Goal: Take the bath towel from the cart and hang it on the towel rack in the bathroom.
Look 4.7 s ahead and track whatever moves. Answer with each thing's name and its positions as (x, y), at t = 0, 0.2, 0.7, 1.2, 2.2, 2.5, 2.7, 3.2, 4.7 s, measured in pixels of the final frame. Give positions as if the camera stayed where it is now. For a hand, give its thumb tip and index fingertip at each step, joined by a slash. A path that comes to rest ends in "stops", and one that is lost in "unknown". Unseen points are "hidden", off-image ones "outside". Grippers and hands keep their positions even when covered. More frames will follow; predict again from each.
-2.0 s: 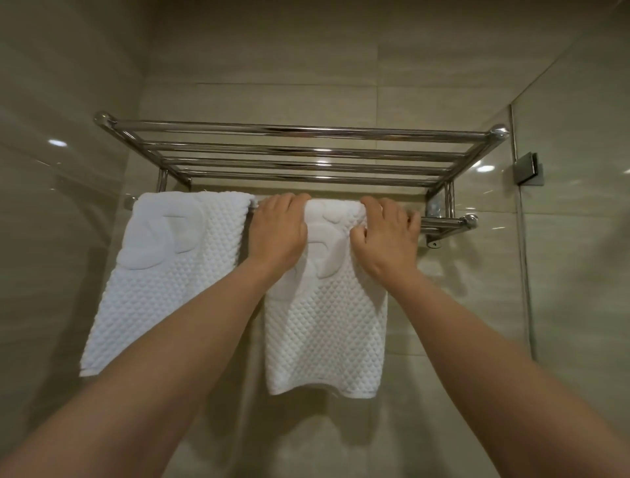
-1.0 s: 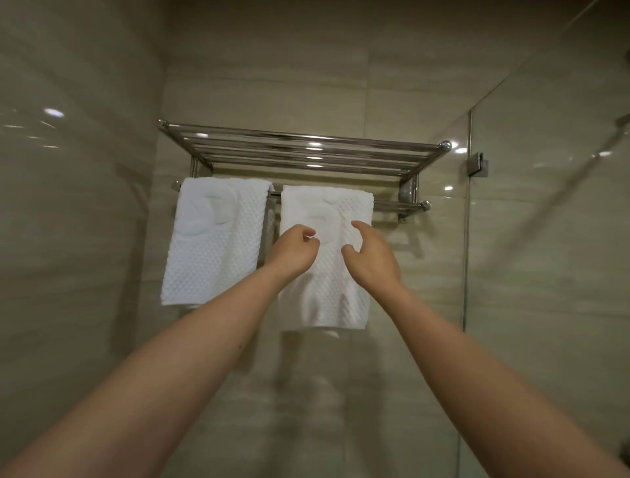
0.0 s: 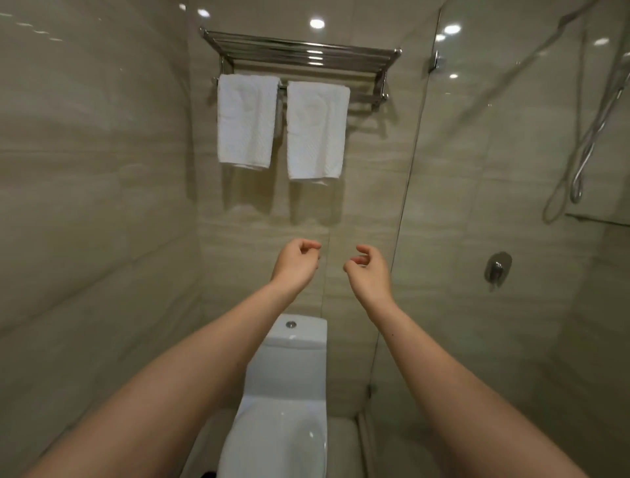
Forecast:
left hand: (311, 250)/(322, 246) (321, 300)/(332, 295) outside unknown
right hand: (347, 264)/(355, 247) (365, 314)/(374, 293) outside unknown

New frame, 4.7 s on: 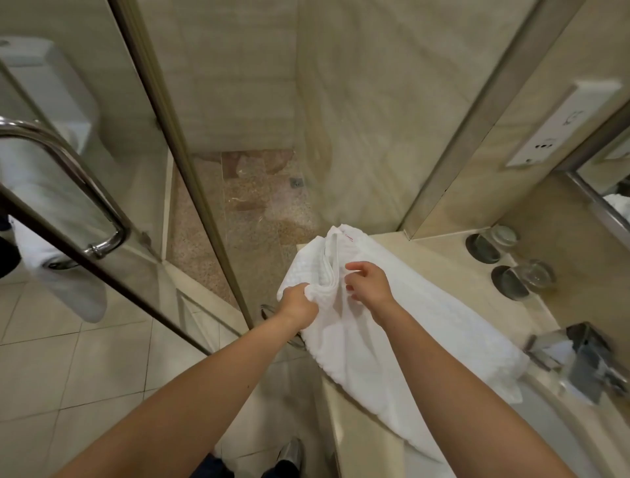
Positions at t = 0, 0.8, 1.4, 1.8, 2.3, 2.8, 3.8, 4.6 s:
folded white textured bath towel: (394, 330) (391, 325) (392, 325) (388, 323) (410, 335) (435, 344) (437, 344) (372, 328)
left hand: (311, 303)/(316, 300) (310, 297)/(314, 298) (294, 299)/(293, 289) (314, 301)/(314, 319) (388, 303)/(377, 285) (432, 384)/(423, 373) (417, 388)/(432, 344) (375, 271)/(380, 270)
right hand: (351, 282)/(346, 269) (347, 274)/(344, 252) (351, 303)/(343, 293) (361, 344)/(357, 322) (399, 379)/(402, 372) (427, 428)/(436, 450) (450, 394)/(453, 403) (400, 294)/(406, 272)

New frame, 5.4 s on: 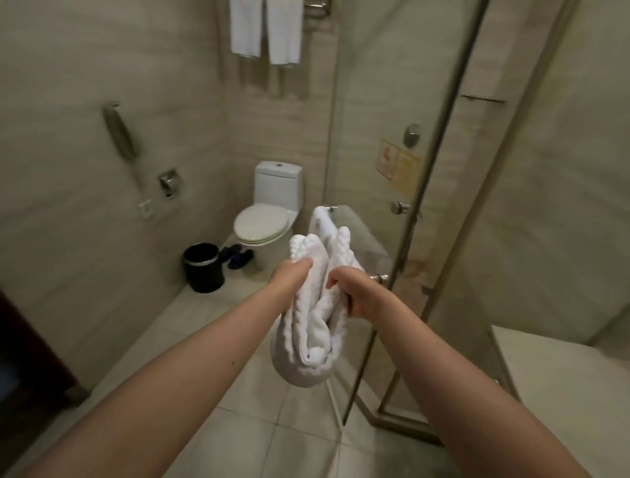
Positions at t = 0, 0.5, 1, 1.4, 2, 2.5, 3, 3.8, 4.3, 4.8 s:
folded white textured bath towel: (317, 310) (260, 208) (242, 133) (225, 60) outside outside outside outside outside outside
left hand: (312, 260)/(307, 267) (251, 173)/(247, 184) (237, 101)/(238, 111) (224, 29)/(228, 32) outside outside outside outside outside outside
right hand: (329, 287)/(325, 283) (263, 191)/(258, 192) (242, 118)/(235, 117) (228, 45)/(227, 41) outside outside outside outside outside outside

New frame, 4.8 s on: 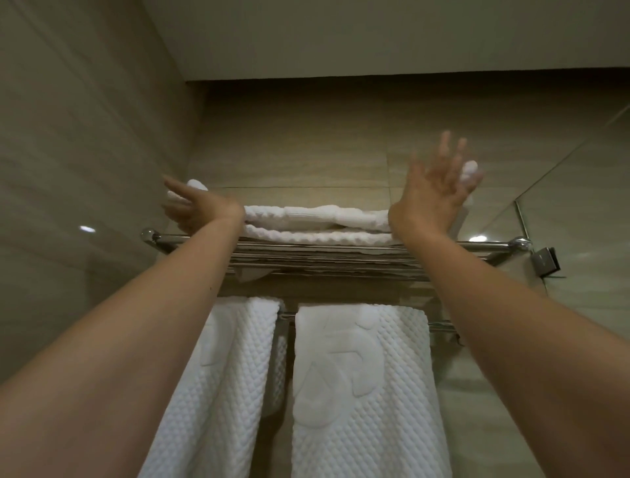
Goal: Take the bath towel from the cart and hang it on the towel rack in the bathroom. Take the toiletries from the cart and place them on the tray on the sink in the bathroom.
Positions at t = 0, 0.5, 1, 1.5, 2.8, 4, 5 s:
folded white textured bath towel: (317, 223) (355, 228) (352, 235) (345, 239) (345, 239) hidden hidden
left hand: (218, 204)/(168, 184) (372, 233)/(365, 221) (366, 265)/(353, 218) (309, 278)/(293, 214) unknown
right hand: (409, 205)/(415, 151) (368, 242)/(371, 239) (426, 260)/(434, 216) (372, 273)/(377, 206) unknown

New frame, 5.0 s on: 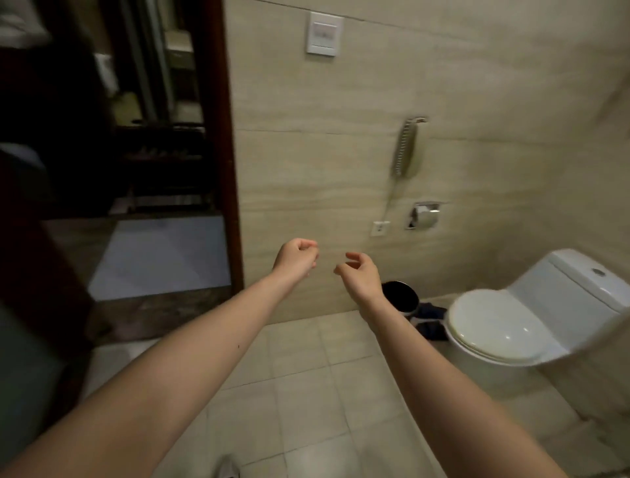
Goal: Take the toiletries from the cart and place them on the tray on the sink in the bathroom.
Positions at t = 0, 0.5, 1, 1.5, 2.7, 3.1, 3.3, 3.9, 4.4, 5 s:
left hand: (312, 248)/(319, 242) (159, 226)/(167, 222) (91, 191)/(99, 190) (113, 137)/(118, 137) (235, 108)/(240, 109) (296, 107)/(299, 109) (320, 108)/(322, 109) (392, 111)/(393, 112) (440, 116)/(439, 117) (492, 120)/(494, 123)
right hand: (337, 269)/(345, 255) (182, 234)/(197, 223) (115, 191)/(134, 185) (131, 142)/(142, 142) (238, 113)/(248, 117) (297, 111)/(305, 115) (321, 112)/(329, 116) (393, 116)/(401, 120) (442, 121)/(449, 125) (495, 124)/(502, 128)

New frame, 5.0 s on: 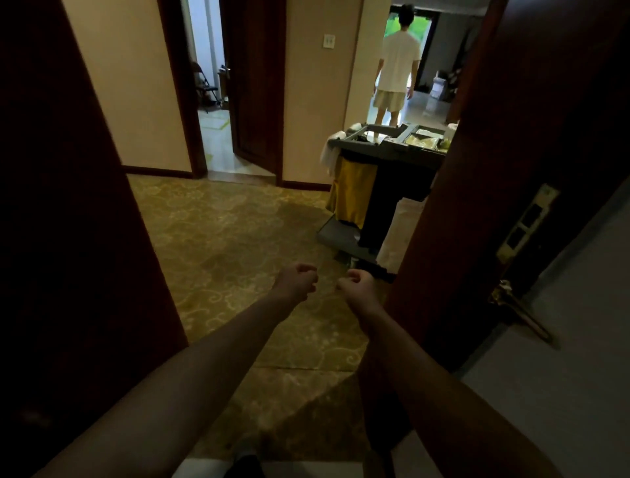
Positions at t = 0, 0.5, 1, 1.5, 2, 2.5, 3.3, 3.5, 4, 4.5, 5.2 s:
small yellow toiletry packet: hidden hidden hidden hidden hidden (452, 137) (451, 140) (452, 140) (459, 134) (460, 131) (468, 146)
left hand: (313, 272)/(317, 270) (333, 197)/(337, 197) (372, 158)/(376, 158) (407, 143)/(411, 143) (438, 135)/(441, 135) (449, 137)/(453, 132) (445, 141)/(450, 134) (446, 141)/(447, 132) (453, 136)/(452, 133) (463, 128)/(464, 132) (470, 142)/(469, 142)
right hand: (335, 280)/(346, 271) (348, 205)/(358, 204) (383, 164)/(392, 164) (417, 147)/(425, 149) (447, 138)/(454, 139) (455, 140)/(458, 135) (454, 143)/(451, 140) (457, 143)/(453, 140) (461, 135)/(462, 135) (467, 130)/(463, 128) (479, 148)/(477, 142)

